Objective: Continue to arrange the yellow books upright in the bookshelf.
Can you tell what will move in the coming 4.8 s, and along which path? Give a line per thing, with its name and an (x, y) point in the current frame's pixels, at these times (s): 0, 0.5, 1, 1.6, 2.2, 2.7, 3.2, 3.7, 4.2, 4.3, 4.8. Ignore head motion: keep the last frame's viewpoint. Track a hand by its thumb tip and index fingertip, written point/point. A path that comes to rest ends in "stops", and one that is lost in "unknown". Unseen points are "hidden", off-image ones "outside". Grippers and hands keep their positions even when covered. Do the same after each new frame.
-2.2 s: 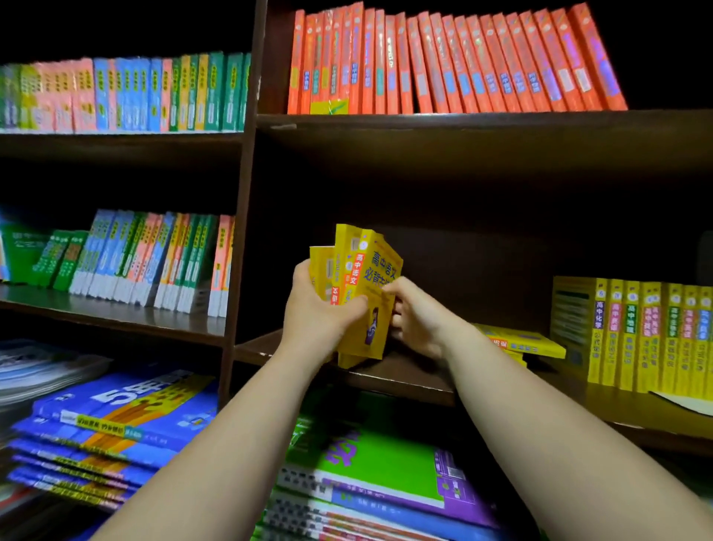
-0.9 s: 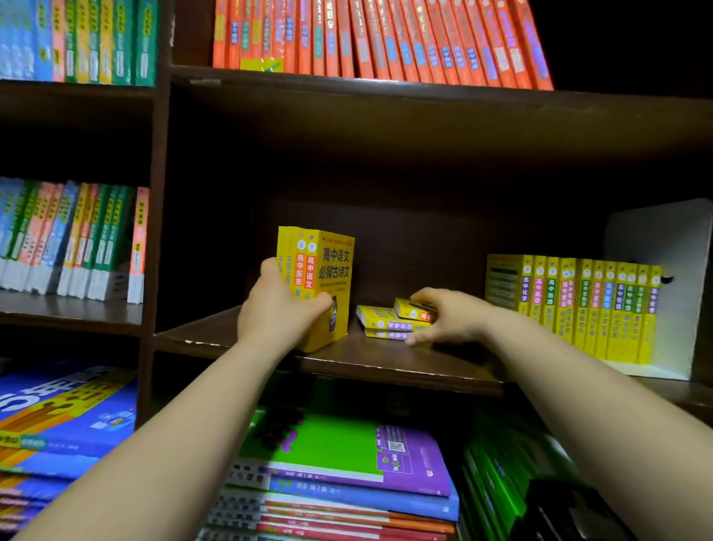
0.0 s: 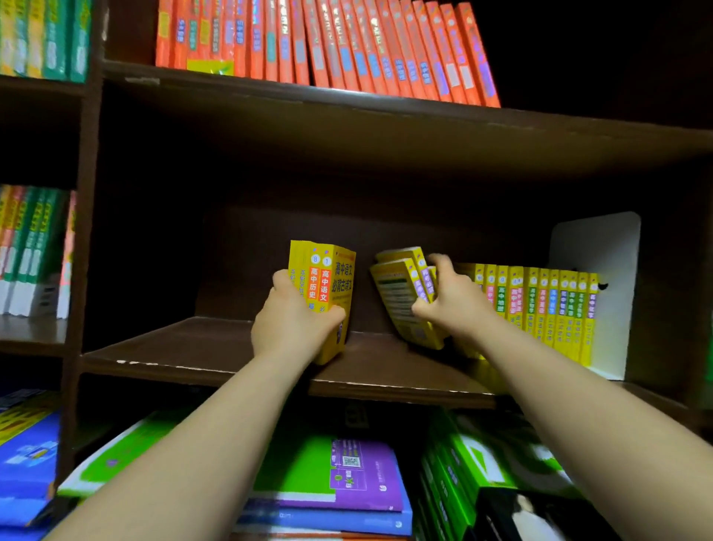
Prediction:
bunch of yellow books with red spine labels: (323, 290) (416, 287) (421, 299) (426, 304) (412, 304) (439, 306) (429, 308) (425, 310) stops
bunch of yellow books with purple spine labels: (408, 296) (456, 293) (470, 315) (476, 339) stops
left hand: (338, 304)/(291, 279) (439, 314)/(394, 283) (448, 328)/(407, 273) (431, 322)/(412, 277) (396, 320)/(377, 285) (310, 259)/(315, 258) (393, 295)/(410, 290) (438, 303)/(390, 253) (439, 327)/(415, 269) (438, 327)/(413, 268) (432, 325)/(411, 278)
right hand: (413, 301)/(425, 255) (442, 295)/(464, 242) (449, 284)/(469, 233) (429, 289)/(438, 245) (429, 294)/(440, 251) (429, 293)/(440, 249) (429, 294)/(439, 249) (431, 295)/(439, 242) (464, 340)/(471, 261) (460, 336)/(470, 257) (458, 323)/(453, 263)

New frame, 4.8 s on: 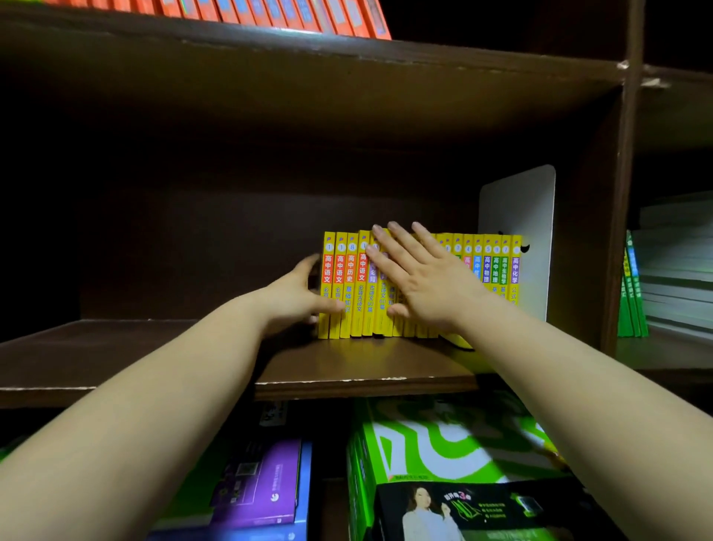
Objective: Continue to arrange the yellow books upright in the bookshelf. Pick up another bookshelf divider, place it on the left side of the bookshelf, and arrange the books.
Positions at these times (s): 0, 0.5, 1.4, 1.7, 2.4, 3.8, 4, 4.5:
white metal bookend with horse cutout: hidden hidden hidden hidden outside outside outside (18, 257)
left hand: (347, 306)/(328, 255) (329, 294)/(317, 260) (225, 469)/(239, 512) outside outside outside outside outside
right hand: (374, 300)/(361, 234) (372, 294)/(333, 258) (315, 387)/(302, 361) outside outside (75, 200)/(41, 209) (114, 155)/(92, 163) (145, 160)/(135, 164)

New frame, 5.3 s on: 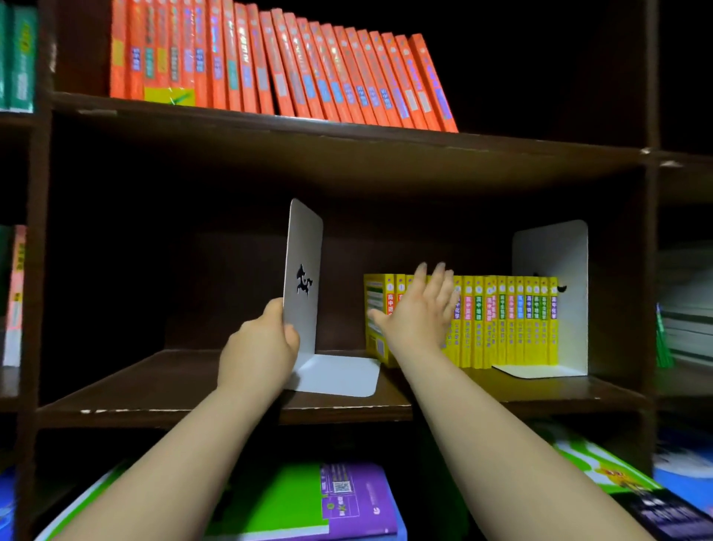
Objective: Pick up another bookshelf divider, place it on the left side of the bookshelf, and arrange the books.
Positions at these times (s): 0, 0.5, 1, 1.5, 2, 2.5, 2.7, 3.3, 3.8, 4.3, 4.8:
bunch of yellow books with red spine labels: (384, 307) (370, 311) (381, 288) (374, 302) (363, 322) (364, 324) (364, 324) (388, 324) (387, 322) (408, 323) (414, 322)
bunch of yellow books with purple spine labels: (439, 318) (439, 318) (439, 318) (439, 318) (439, 318) (439, 318) (439, 318) (434, 318) (432, 311) (447, 298) (450, 315)
white metal bookend with horse cutout: (302, 296) (303, 295) (306, 297) (348, 294) (350, 296) (349, 296) (349, 295) (374, 297) (374, 296) (397, 295) (405, 296)
left hand: (280, 315)/(278, 294) (282, 316)/(281, 292) (293, 320)/(297, 286) (359, 342)/(344, 287) (356, 342)/(342, 289) (354, 339)/(343, 289) (353, 339)/(342, 287) (381, 337)/(367, 286) (376, 340)/(365, 288) (402, 337)/(386, 287) (408, 339)/(394, 288)
right hand: (370, 303)/(427, 257) (363, 309)/(395, 266) (373, 281)/(412, 249) (364, 288)/(406, 265) (370, 273)/(387, 257) (433, 289)/(471, 256) (421, 300)/(462, 259) (423, 305)/(458, 263) (426, 299)/(451, 263) (438, 281)/(469, 253) (432, 285)/(473, 244)

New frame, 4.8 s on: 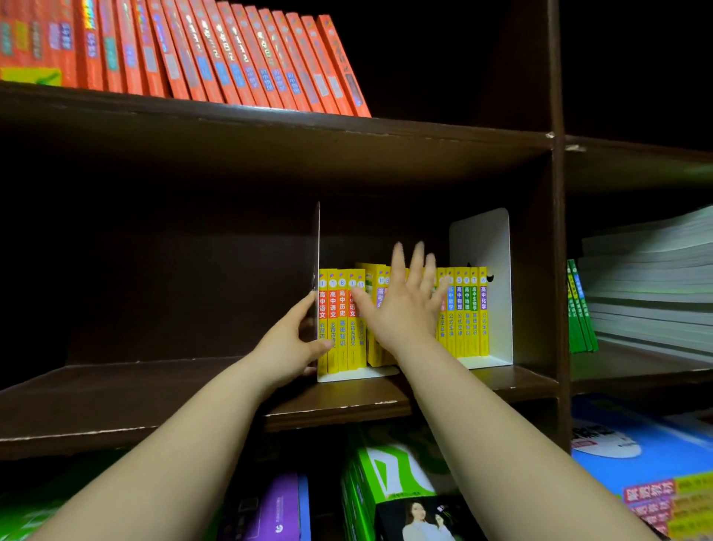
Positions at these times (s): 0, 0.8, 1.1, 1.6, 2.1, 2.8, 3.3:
left hand: (329, 338)/(318, 285) (328, 342)/(315, 286) (327, 358)/(320, 289) (333, 360)/(318, 300) (322, 357)/(318, 303) (323, 359)/(324, 289) (326, 355)/(320, 279)
right hand: (356, 279)/(397, 236) (374, 307)/(391, 243) (387, 335)/(394, 257) (380, 347)/(368, 285) (352, 350)/(322, 317) (372, 318)/(366, 275) (389, 296)/(384, 252)

